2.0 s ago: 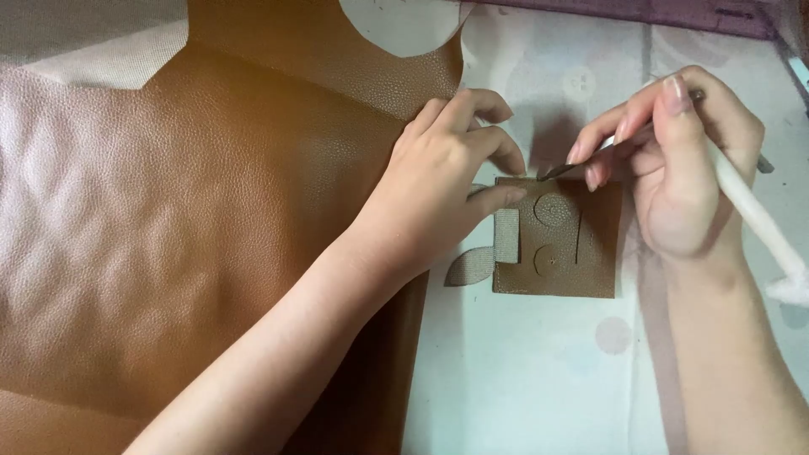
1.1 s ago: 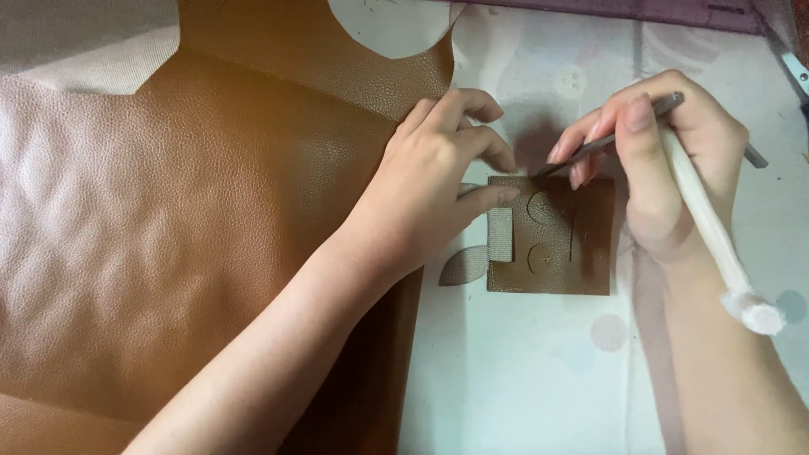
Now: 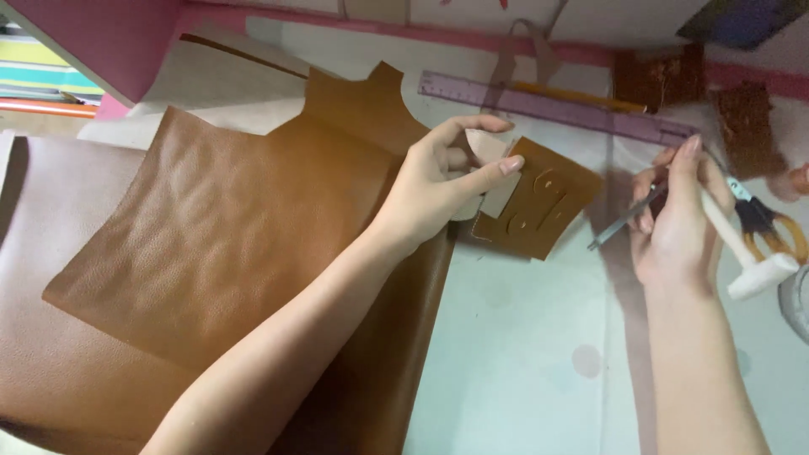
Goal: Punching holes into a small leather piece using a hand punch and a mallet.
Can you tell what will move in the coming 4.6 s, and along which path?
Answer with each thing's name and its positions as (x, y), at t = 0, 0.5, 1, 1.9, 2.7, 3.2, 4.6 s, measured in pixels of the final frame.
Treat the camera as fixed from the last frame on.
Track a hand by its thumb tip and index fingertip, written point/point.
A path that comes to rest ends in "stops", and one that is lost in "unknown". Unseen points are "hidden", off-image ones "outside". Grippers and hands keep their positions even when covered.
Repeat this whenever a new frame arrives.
small brown leather piece with face and ears: (536, 200) (533, 200) (523, 245) (508, 279) (509, 277) (516, 274) (517, 272)
metal hand punch: (628, 216) (643, 223) (643, 220) (617, 210) (590, 231) (581, 214) (590, 197)
small white mallet: (732, 236) (739, 235) (737, 235) (731, 240) (668, 274) (660, 253) (674, 240)
left hand: (516, 163)/(506, 134) (507, 156)/(507, 120) (527, 198)/(531, 149) (509, 232)/(551, 187) (499, 227)/(548, 182) (514, 226)/(527, 166) (512, 230)/(511, 207)
right hand: (695, 138)/(661, 166) (690, 136)/(657, 161) (687, 138)/(655, 165) (689, 138)/(658, 168) (624, 191)/(626, 189) (578, 178)/(581, 186) (611, 154)/(605, 182)

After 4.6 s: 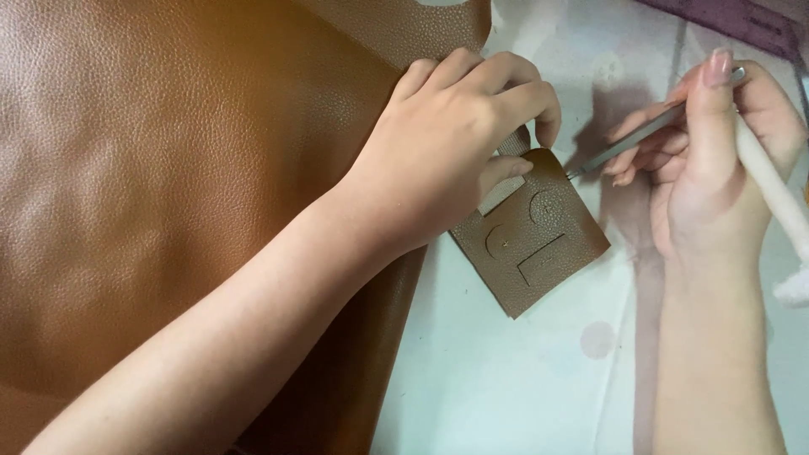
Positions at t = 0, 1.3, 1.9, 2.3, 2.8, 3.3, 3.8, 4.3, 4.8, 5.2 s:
small brown leather piece with face and ears: (530, 235) (531, 234) (531, 232) (531, 232) (531, 231) (531, 233) (528, 231) (578, 278) stops
metal hand punch: (654, 125) (653, 126) (652, 124) (652, 124) (653, 124) (653, 124) (646, 134) (668, 116) (649, 133) (654, 134)
small white mallet: (779, 202) (763, 209) (759, 207) (759, 206) (758, 207) (758, 206) (703, 220) (712, 194) (684, 251) (637, 244)
left hand: (528, 170)/(534, 138) (525, 172)/(535, 141) (527, 170)/(536, 140) (530, 170)/(533, 142) (527, 170)/(533, 143) (526, 171)/(536, 141) (534, 164)/(556, 109) unknown
right hand: (718, 52)/(678, 101) (707, 56)/(676, 99) (705, 55)/(678, 96) (705, 57)/(677, 100) (706, 55)/(676, 98) (703, 57)/(678, 100) (681, 75)/(675, 89) (691, 60)/(659, 100) (662, 121)/(653, 137) (600, 137)/(617, 149)

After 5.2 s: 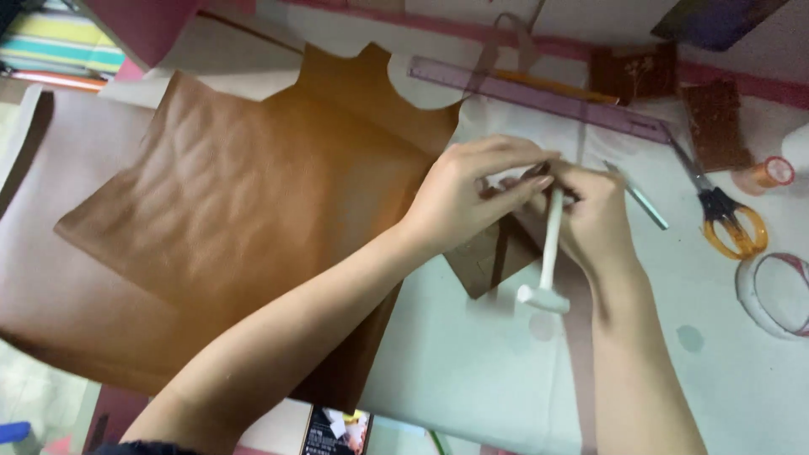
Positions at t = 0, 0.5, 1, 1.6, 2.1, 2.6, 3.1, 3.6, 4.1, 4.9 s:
metal hand punch: (531, 174) (532, 175) (532, 188) (542, 175) (551, 176) (547, 179) (553, 179) (554, 177) (561, 172) (554, 174)
small white mallet: (550, 250) (681, 209) (661, 209) (614, 228) (621, 213) (616, 218) (624, 218) (625, 218) (622, 217) (616, 220)
left hand: (548, 181)/(557, 155) (542, 185)/(554, 170) (534, 178)/(552, 164) (514, 142)/(522, 104) (492, 197)/(500, 168) (496, 197)/(494, 181) (501, 196)/(492, 199) (504, 197)/(492, 200) (506, 192)/(493, 193) (509, 195)/(500, 193)
right hand: (514, 182)/(529, 191) (691, 132)/(608, 140) (572, 192)/(555, 172) (524, 193)/(539, 192) (536, 181)/(547, 181) (532, 191)/(540, 186) (538, 184)/(548, 196) (537, 181)/(548, 196) (542, 178)/(551, 189) (538, 178)/(545, 190)

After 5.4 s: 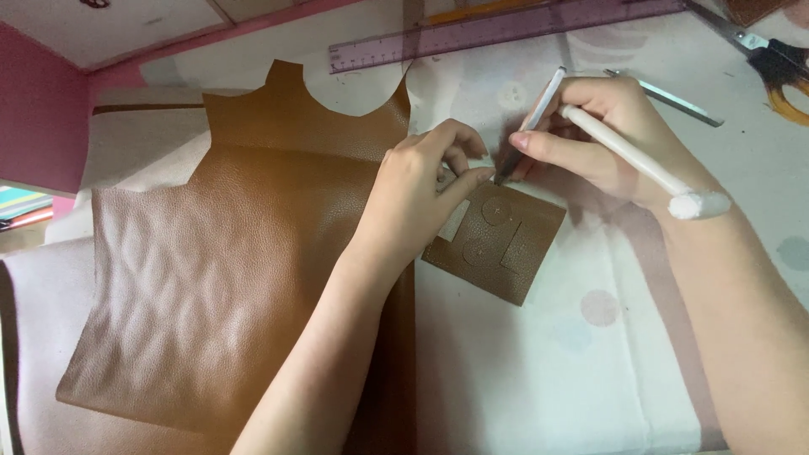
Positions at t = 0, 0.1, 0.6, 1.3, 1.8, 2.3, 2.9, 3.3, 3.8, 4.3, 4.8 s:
small brown leather piece with face and ears: (497, 239) (496, 238) (496, 239) (499, 234) (500, 235) (512, 223) (517, 213) (516, 207) (508, 202) (501, 186) (474, 212)
metal hand punch: (530, 124) (529, 125) (527, 124) (550, 102) (535, 118) (561, 95) (562, 87) (564, 82) (580, 60) (650, 14) (624, 20)
small white mallet: (631, 155) (630, 157) (622, 157) (648, 140) (626, 155) (662, 138) (662, 138) (674, 130) (687, 116) (746, 84) (722, 98)
left hand: (487, 173)/(477, 159) (488, 173)/(479, 158) (480, 160)/(478, 154) (486, 175)/(460, 164) (483, 173)/(465, 169) (489, 161)/(476, 160) (487, 154)/(479, 153) (485, 141)/(473, 128) (496, 161)/(474, 101) (486, 171)/(472, 73) (453, 167)/(462, 93)
right hand: (512, 141)/(518, 145) (512, 140)/(518, 147) (512, 142)/(518, 144) (527, 115)/(544, 126) (513, 133)/(523, 144) (536, 108)/(549, 119) (537, 100)/(542, 110) (547, 97)/(545, 95) (567, 64)/(576, 63) outside/(662, 6) (602, 30)/(612, 40)

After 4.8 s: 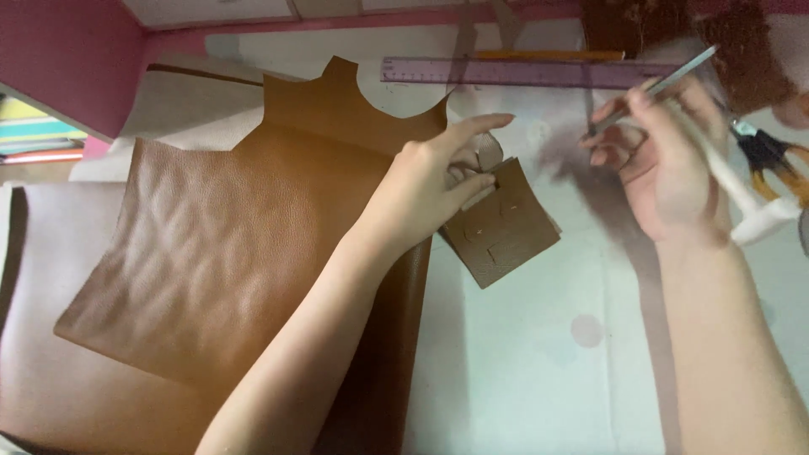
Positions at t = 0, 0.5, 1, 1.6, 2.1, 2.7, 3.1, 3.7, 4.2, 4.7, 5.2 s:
small brown leather piece with face and ears: (502, 225) (507, 243) (512, 246) (513, 245) (512, 246) (517, 245) (519, 249) (521, 242) stops
metal hand punch: (651, 91) (606, 112) (599, 131) (597, 143) (593, 147) (591, 160) (583, 164) (604, 153) (596, 170) (605, 168) (606, 166)
small white mallet: (720, 169) (677, 173) (668, 182) (683, 186) (682, 192) (688, 201) (682, 199) (700, 181) (679, 172) (691, 172) (689, 167)
left hand: (485, 185)/(507, 123) (492, 190)/(529, 129) (536, 215)/(499, 180) (509, 194)/(492, 189) (511, 193)/(491, 194) (514, 193)/(498, 183) (536, 209)/(501, 191) (547, 236)/(503, 171) (542, 241)/(497, 180) stops
right hand: (632, 96)/(638, 105) (584, 121)/(593, 126) (575, 136)/(592, 137) (592, 129)/(599, 137) (582, 136)/(591, 146) (582, 132)/(585, 167) (570, 140)/(574, 173) (593, 133)/(595, 157) (596, 154)/(595, 168) (605, 147)/(607, 167) (609, 142)/(604, 165)

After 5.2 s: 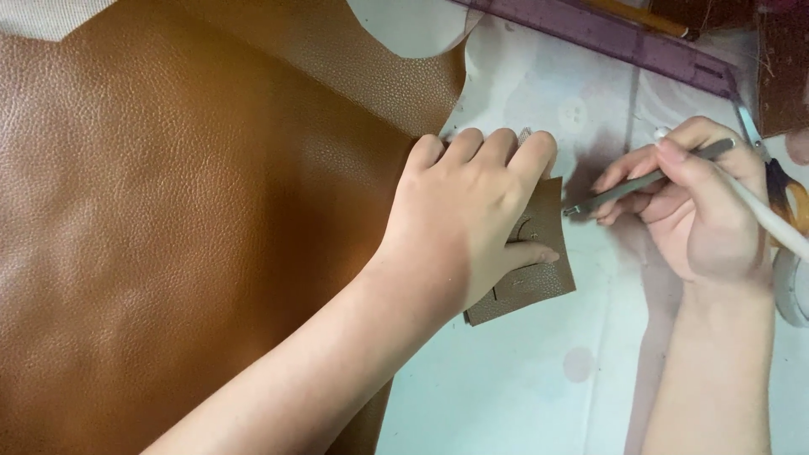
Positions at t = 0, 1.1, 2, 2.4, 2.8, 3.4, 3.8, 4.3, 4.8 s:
metal hand punch: (647, 179) (637, 183) (636, 182) (636, 183) (637, 183) (647, 197) (635, 184) stops
small white mallet: (758, 210) (759, 225) (764, 226) (758, 222) (757, 225) (746, 281) (759, 243) (752, 231) (751, 235)
right hand: (660, 149)/(646, 178) (648, 154)/(633, 180) (645, 157)/(635, 180) (645, 158)/(637, 182) (642, 160)/(635, 181) (634, 168)/(627, 200) (634, 158)/(638, 183) stops

